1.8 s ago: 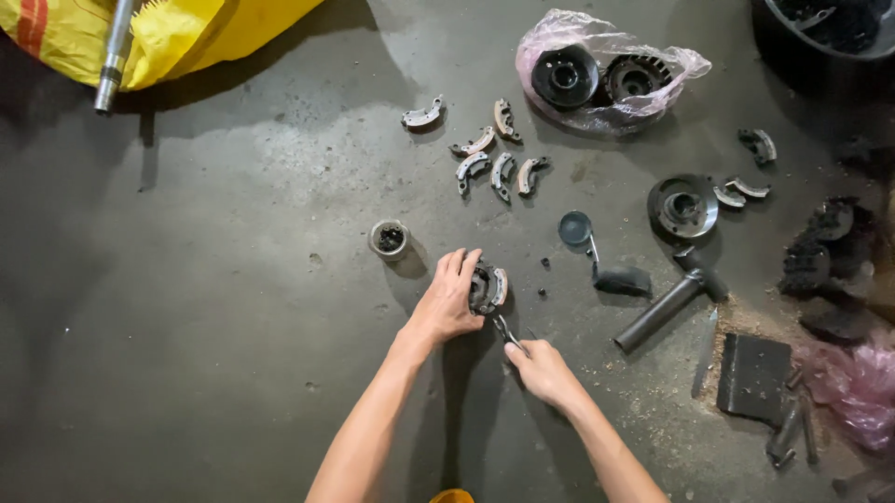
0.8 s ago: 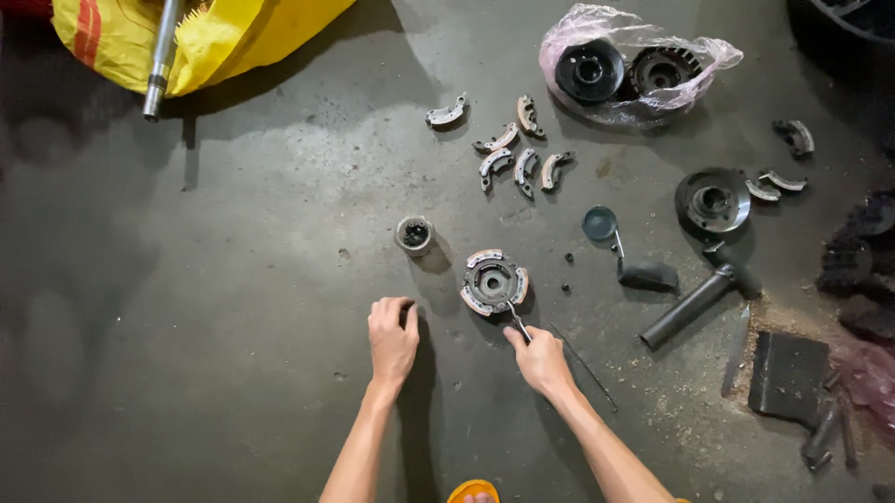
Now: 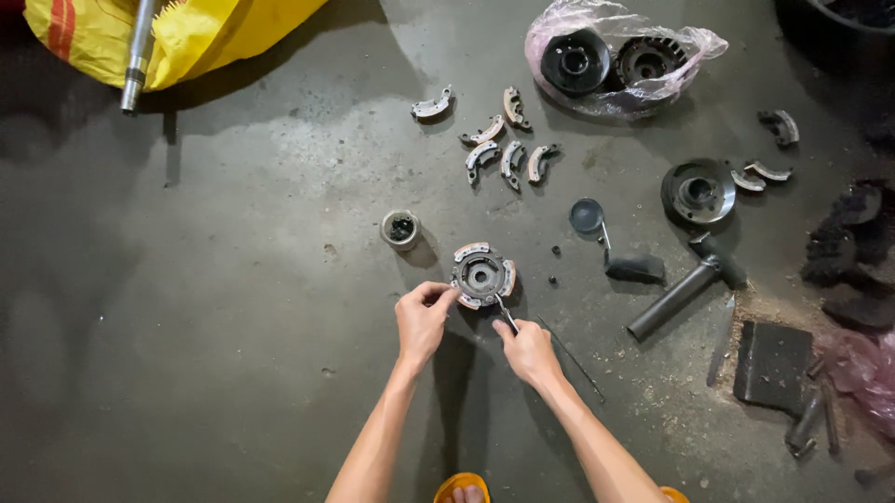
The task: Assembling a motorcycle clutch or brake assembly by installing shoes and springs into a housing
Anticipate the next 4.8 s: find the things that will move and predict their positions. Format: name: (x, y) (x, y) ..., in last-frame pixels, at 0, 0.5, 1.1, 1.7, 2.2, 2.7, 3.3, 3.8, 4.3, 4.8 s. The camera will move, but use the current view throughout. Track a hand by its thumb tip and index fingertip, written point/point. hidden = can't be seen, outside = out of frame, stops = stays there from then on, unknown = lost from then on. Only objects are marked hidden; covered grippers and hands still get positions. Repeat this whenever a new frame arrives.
metal pliers: (508, 317) (506, 317) (507, 317) (512, 328) (507, 307) (500, 307) (498, 305) (501, 287) (504, 267) (517, 282)
left hand: (455, 296)/(454, 293) (480, 294)/(482, 295) (484, 301)/(482, 297) (484, 306)/(485, 297) (475, 311)/(485, 306) (474, 312)/(482, 306) (473, 316)/(484, 308) (473, 315)/(483, 309) (483, 312)/(476, 300) (482, 309)/(475, 299)
right hand: (501, 324)/(510, 349) (501, 328)/(506, 348) (506, 329)/(507, 347) (512, 346)/(519, 351) (512, 316)/(521, 324) (511, 315)/(533, 315) (508, 308)/(526, 314) (514, 303)/(526, 318) (521, 289)/(522, 284) (519, 302)/(526, 306)

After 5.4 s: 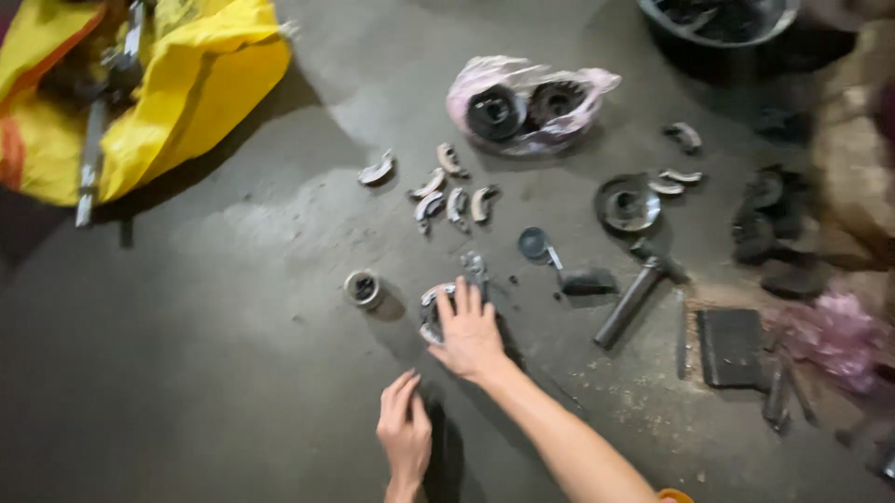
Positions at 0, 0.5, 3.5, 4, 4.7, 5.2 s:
clutch assembly with light-colored shoes: (445, 313) (456, 312) (614, 201) stops
rusty round clutch plate: (557, 103) (557, 103) (535, 122) (540, 123) (471, 273) (423, 324)
left hand: (415, 401)/(417, 382) (414, 446)/(417, 431) unknown
right hand: (433, 345)/(445, 288) (464, 341)/(450, 292) (532, 141)/(538, 117) (537, 139)/(543, 129) (472, 248)/(464, 256) (495, 295)/(481, 287)

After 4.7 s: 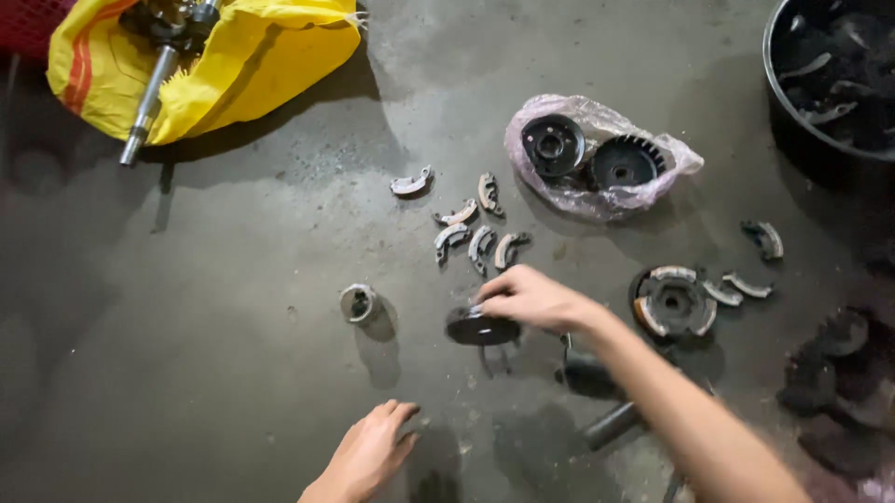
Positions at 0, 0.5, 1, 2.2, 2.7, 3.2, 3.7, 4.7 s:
rusty round clutch plate: (482, 327) (421, 357) (421, 357) (421, 357) (421, 357) (432, 367) (434, 376) (439, 394)
metal pick with black handle: (587, 372) (587, 372) (587, 372) (587, 372) (587, 372) (585, 371) (439, 379) hidden
small black rubber dampers: (515, 338) (515, 338) (515, 338) hidden (586, 264) (586, 285) stops
left hand: (410, 445)/(413, 416) (376, 444)/(379, 424) (421, 415)/(424, 394) (410, 423)/(416, 403) (404, 408)/(411, 389) (419, 406)/(422, 336) (455, 410)/(414, 357) (441, 374)/(433, 370)
right hand: (487, 310)/(477, 311) (501, 359)/(489, 346) (544, 393)/(544, 369) (505, 346)/(506, 336) (588, 275)/(587, 267) (582, 394)/(583, 355) (447, 383)/(437, 365) (476, 381)/(460, 371)

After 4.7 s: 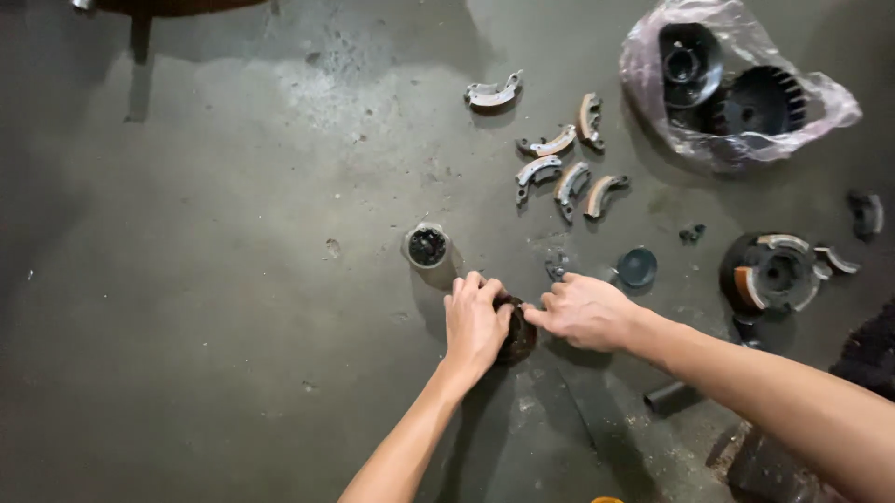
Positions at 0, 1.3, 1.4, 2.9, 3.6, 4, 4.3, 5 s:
metal pick with black handle: hidden (593, 345) (578, 335) hidden hidden (567, 316) (570, 325) (568, 326)
left hand: (511, 309)/(503, 304) (504, 298)/(514, 262) (498, 359)/(523, 285) (523, 305)/(515, 292) (519, 298)/(513, 291) (513, 307)/(511, 311) (499, 278)/(503, 273) (522, 352)/(504, 287)
right hand: (554, 318)/(535, 307) (585, 351)/(576, 338) (575, 347)/(566, 327) (558, 316)/(544, 302) (537, 301)/(533, 295) (567, 323)/(560, 319) (571, 332)/(565, 328) (568, 331)/(561, 315)

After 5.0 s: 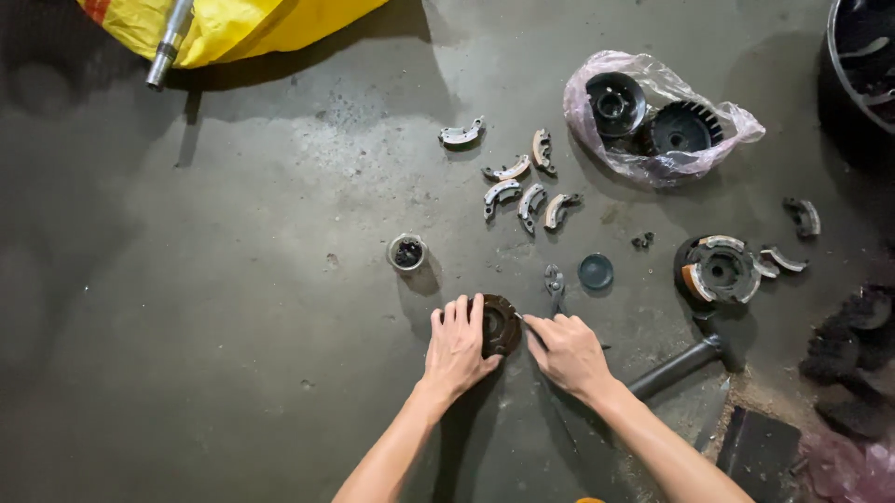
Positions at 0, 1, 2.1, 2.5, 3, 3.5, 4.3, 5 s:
metal pick with black handle: (530, 324) hidden (635, 327) stops
metal hammer: (680, 366) (680, 366) (668, 361) (689, 376) (545, 355) (518, 357) (561, 370) (532, 354)
left hand: (496, 356)/(477, 294) (497, 310)/(489, 304) (488, 285)/(490, 277) (494, 317)/(480, 279) (495, 356)/(470, 291) (497, 355)/(473, 292) (510, 295)/(506, 287) (490, 358)/(464, 291)
right hand: (531, 330)/(525, 315) (534, 322)/(518, 309) (668, 345)/(692, 349) (695, 358)/(699, 366) (541, 374)/(547, 331) (514, 369)/(515, 325) (557, 391)/(565, 356) (529, 378)/(533, 336)

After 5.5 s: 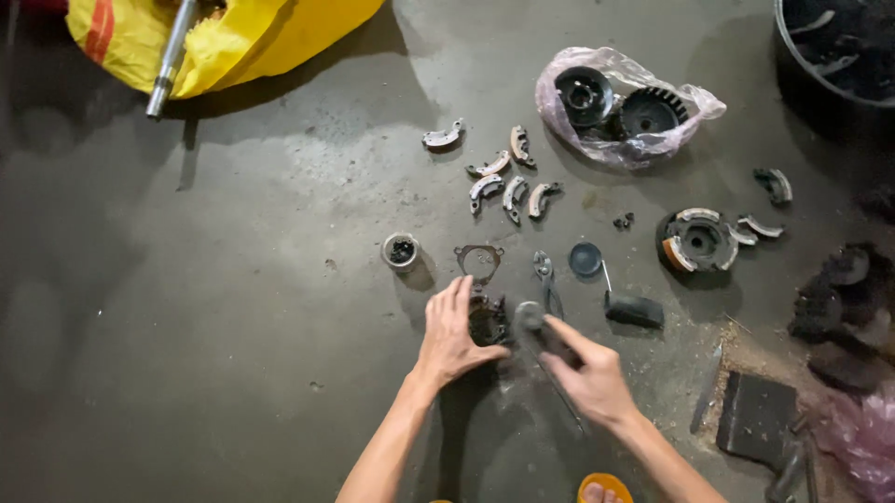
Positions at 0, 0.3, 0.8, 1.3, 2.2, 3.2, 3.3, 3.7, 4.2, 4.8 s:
rusty round clutch plate: (485, 321) (482, 333) (484, 333) (484, 330) (476, 357) stops
metal hammer: (551, 344) (672, 335) (677, 342) stops
worn dark clutch shoe: hidden hidden hidden hidden (481, 294) (433, 294) (433, 299) (429, 301) stops
worn dark clutch shoe: hidden hidden hidden hidden (509, 311) (522, 264) (522, 267) (517, 267) (504, 283) (496, 308)
left hand: (504, 347)/(468, 279) (470, 315)/(456, 291) (468, 323)/(465, 308) (473, 314)/(463, 309) (480, 297)/(486, 290) (429, 302)/(428, 285) (433, 303)/(430, 285) (458, 303)/(462, 291) (500, 308)/(496, 291) (482, 320)/(482, 298)
right hand: (553, 363)/(551, 315) (660, 349)/(684, 322) (537, 336)/(527, 299) (503, 321)/(501, 273) (504, 295)/(508, 295) (538, 267)/(536, 257) (531, 271)/(534, 256) (522, 275)/(522, 264) (519, 287)/(522, 279) (508, 291)/(504, 294)

